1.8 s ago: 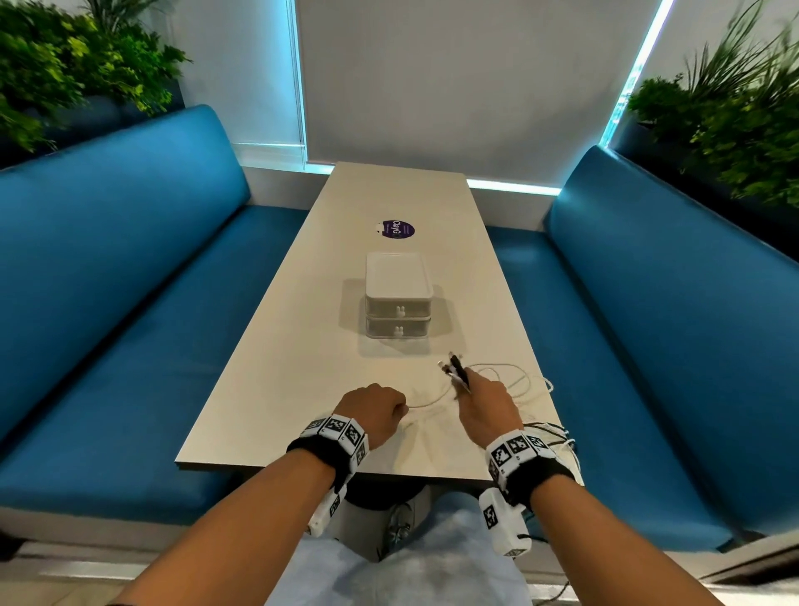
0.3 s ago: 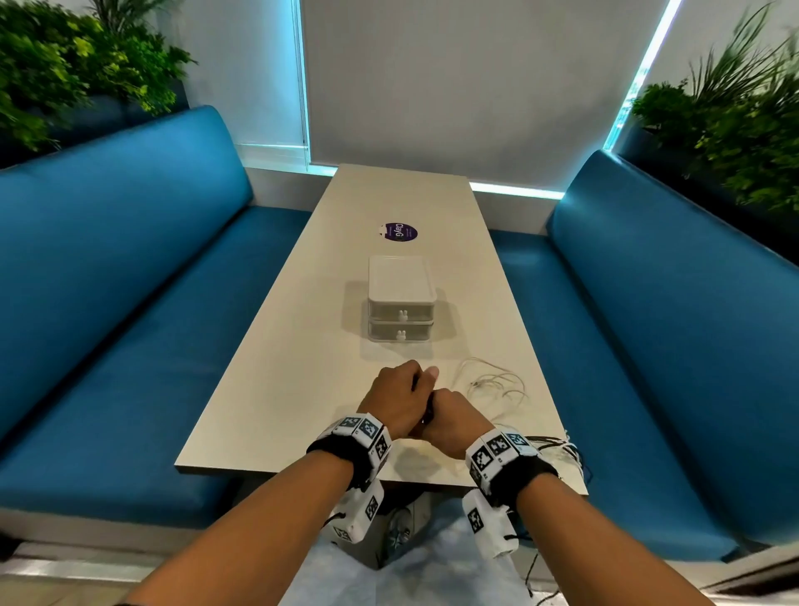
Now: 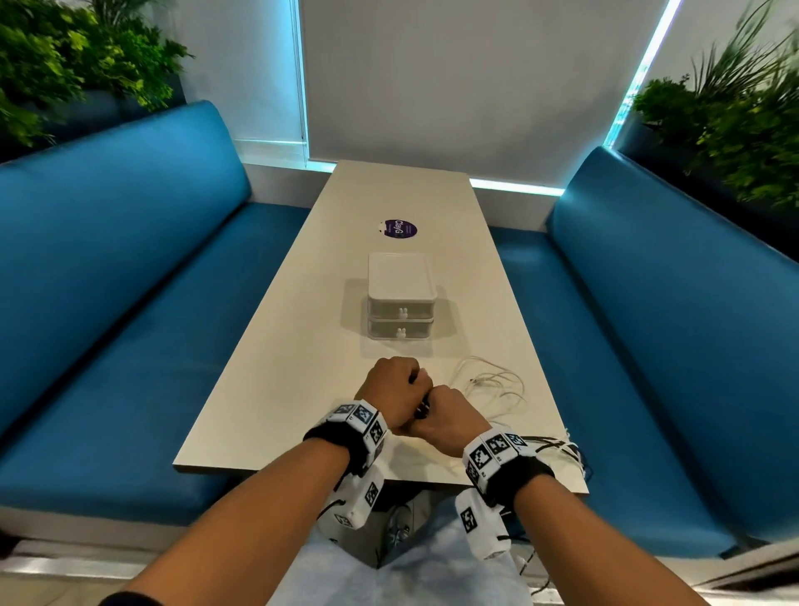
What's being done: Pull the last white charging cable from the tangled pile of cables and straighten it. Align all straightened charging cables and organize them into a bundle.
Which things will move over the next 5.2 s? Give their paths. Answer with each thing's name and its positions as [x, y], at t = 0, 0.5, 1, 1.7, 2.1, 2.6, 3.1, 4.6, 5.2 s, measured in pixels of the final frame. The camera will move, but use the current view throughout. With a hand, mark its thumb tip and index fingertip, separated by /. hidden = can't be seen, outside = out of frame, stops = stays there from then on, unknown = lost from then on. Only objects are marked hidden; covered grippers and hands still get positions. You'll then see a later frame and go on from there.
bundle of black and white charging cables: [423, 407] [413, 398] [406, 402] [416, 388] [434, 367] [466, 383] [502, 366] [370, 374] [415, 419]
left hand: [424, 371]/[416, 394] [409, 370]/[403, 375] [397, 360]/[384, 372] [420, 360]/[410, 393] [425, 329]/[428, 351] [429, 328]/[437, 355] [442, 319]/[447, 342] [266, 280]/[275, 292] [339, 378]/[334, 374]
right hand: [397, 428]/[411, 417] [411, 408]/[417, 410] [408, 413]/[420, 416] [415, 402]/[419, 407] [423, 374]/[416, 344] [507, 405]/[508, 405] [576, 380]/[567, 370] [383, 384]/[390, 378] [503, 416]/[498, 388]

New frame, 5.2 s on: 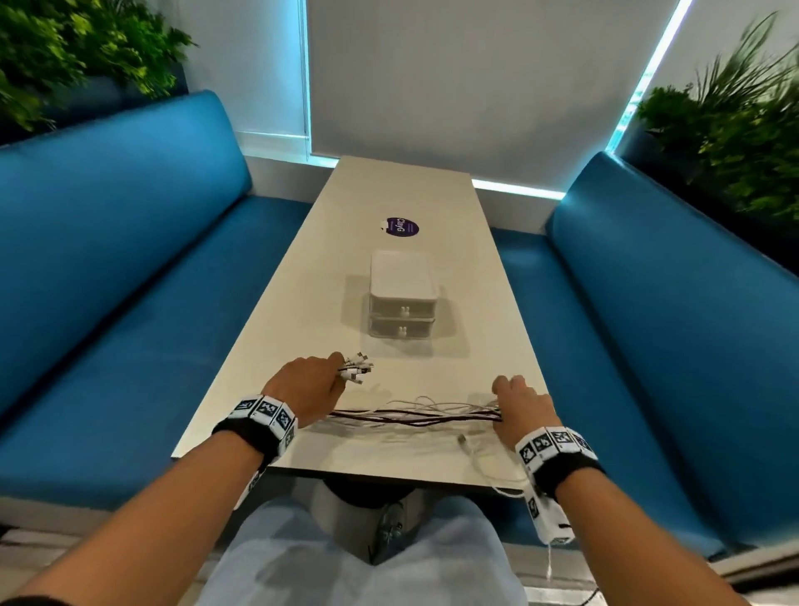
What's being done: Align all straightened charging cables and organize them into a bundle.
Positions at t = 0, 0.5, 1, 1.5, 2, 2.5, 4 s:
bundle of black and white charging cables: [415, 417] [413, 393] [407, 411] [374, 402] [372, 403] [396, 386] [421, 402]
left hand: [339, 375]/[335, 371] [311, 330]/[310, 325] [287, 332]/[287, 332] [310, 328]/[303, 330] [315, 311]/[307, 311] [307, 300]/[299, 301] [293, 313]/[284, 319]
right hand: [501, 417]/[497, 389] [498, 420]/[529, 399] [519, 433]/[526, 413] [397, 400]/[393, 370] [389, 420]/[421, 438] [459, 406]/[465, 402] [613, 441]/[613, 437]

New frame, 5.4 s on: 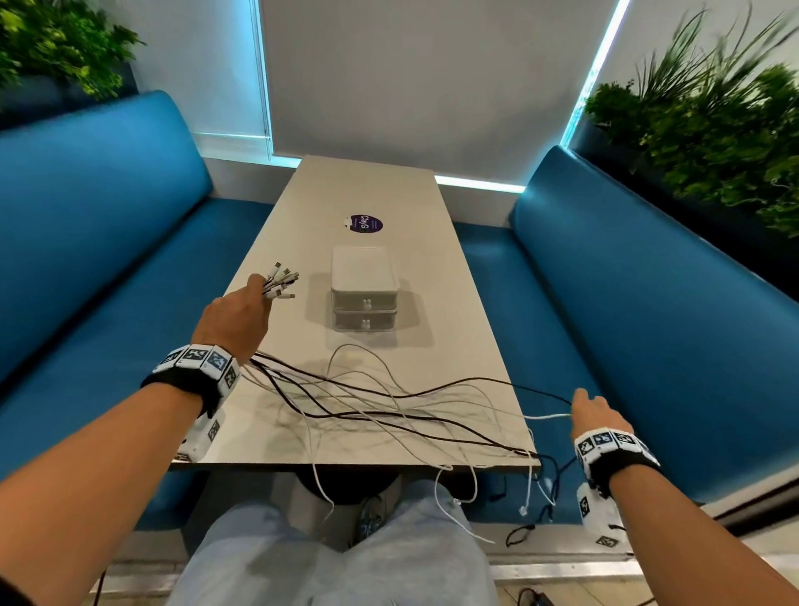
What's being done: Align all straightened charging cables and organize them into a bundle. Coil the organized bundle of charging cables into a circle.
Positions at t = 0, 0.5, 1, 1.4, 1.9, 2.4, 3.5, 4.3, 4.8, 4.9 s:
bundle of black and white charging cables: [381, 405] [374, 409] [316, 393] [360, 367] [408, 365] [399, 373] [322, 383] [325, 384] [344, 366] [348, 367]
left hand: [264, 296]/[255, 299] [290, 291]/[280, 291] [342, 289]/[337, 287] [291, 261]/[282, 260] [291, 264]/[281, 260] [259, 259]/[248, 265] [295, 282]/[289, 286] [291, 322]/[284, 337] [344, 387]/[316, 398] [341, 392]/[321, 394]
right hand: [583, 424]/[582, 410] [489, 395]/[498, 359] [278, 397]/[301, 363] [404, 415]/[421, 417] [545, 401]/[552, 414] [557, 428]/[567, 433] [309, 403]/[329, 331] [342, 395]/[361, 404] [358, 364]/[383, 377] [361, 365]/[383, 377]

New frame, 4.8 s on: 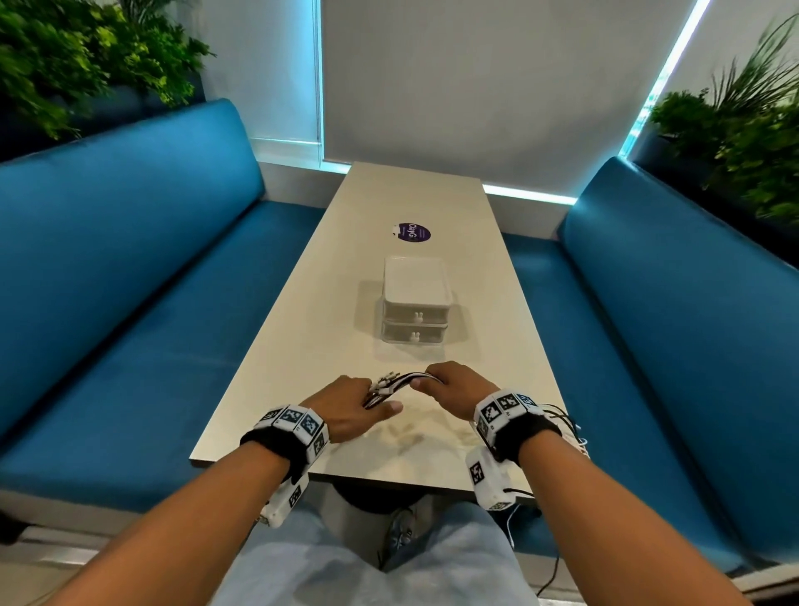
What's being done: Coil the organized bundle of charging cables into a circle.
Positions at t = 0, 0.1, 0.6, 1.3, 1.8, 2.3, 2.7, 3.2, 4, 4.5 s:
bundle of black and white charging cables: [397, 381] [401, 383] [406, 383] [408, 371] [389, 361] [387, 368] [376, 374] [406, 380] [387, 399] [407, 427]
left hand: [397, 403]/[367, 410] [393, 407]/[372, 407] [378, 400]/[382, 402] [388, 377]/[374, 377] [362, 369]/[352, 390] [419, 374]/[394, 388] [391, 335]/[392, 379] [431, 360]/[402, 392] [408, 369]/[379, 389] [392, 432]/[384, 425]
right hand: [412, 380]/[436, 395] [414, 381]/[437, 396] [419, 383]/[438, 397] [424, 378]/[433, 382] [420, 398]/[428, 407] [390, 413]/[392, 418] [394, 413]/[402, 415] [394, 438]/[401, 434] [417, 434]/[431, 438] [433, 447]/[438, 426]

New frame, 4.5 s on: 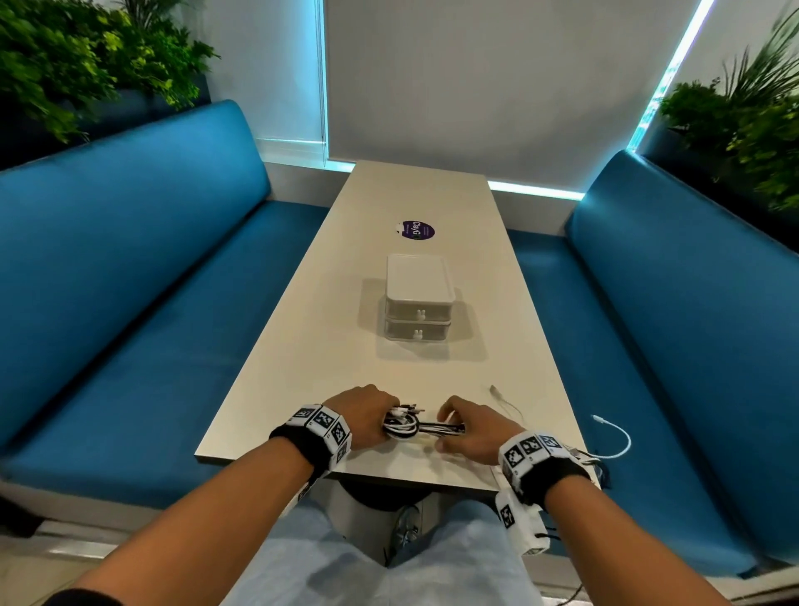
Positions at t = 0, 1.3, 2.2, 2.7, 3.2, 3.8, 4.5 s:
bundle of black and white charging cables: [409, 424] [412, 408] [419, 400] [411, 389] [399, 387] [396, 390] [415, 386]
left hand: [395, 429]/[386, 421] [377, 412]/[375, 405] [376, 394]/[374, 386] [374, 391]/[376, 381] [361, 382]/[374, 375] [355, 383]/[357, 375] [360, 372]/[355, 369]
right hand: [435, 444]/[441, 423] [493, 371]/[502, 379] [550, 398]/[586, 406] [479, 392]/[494, 358] [433, 368]/[410, 358] [446, 423]/[442, 427] [518, 396]/[566, 431]

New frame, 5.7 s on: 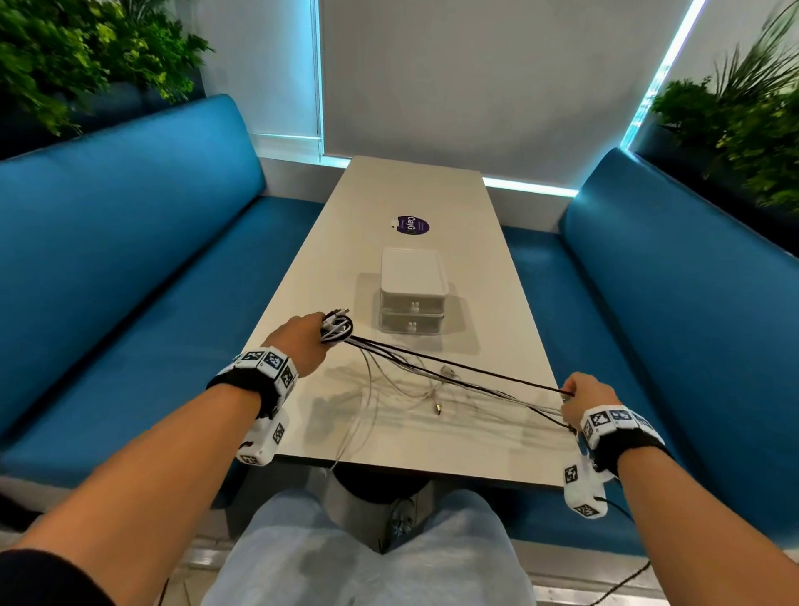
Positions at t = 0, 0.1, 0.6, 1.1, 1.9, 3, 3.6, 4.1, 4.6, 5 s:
bundle of black and white charging cables: [397, 355] [397, 354] [393, 358] [398, 357] [400, 365] [399, 371] [399, 365] [398, 374] [404, 374] [396, 357]
left hand: [325, 338]/[323, 337] [324, 336]/[321, 336] [317, 333]/[307, 335] [314, 335]/[307, 337] [319, 350]/[311, 351] [311, 350]/[305, 351] [305, 342]/[299, 343] [303, 342]/[300, 344] [328, 340]/[329, 338] [364, 349]/[368, 343]
right hand: [577, 407]/[568, 400] [581, 408]/[577, 399] [556, 415]/[584, 422] [572, 406]/[577, 415] [586, 403]/[585, 407] [617, 430]/[619, 433] [606, 425]/[605, 430] [647, 456]/[649, 449] [570, 442]/[574, 400] [399, 393]/[416, 336]

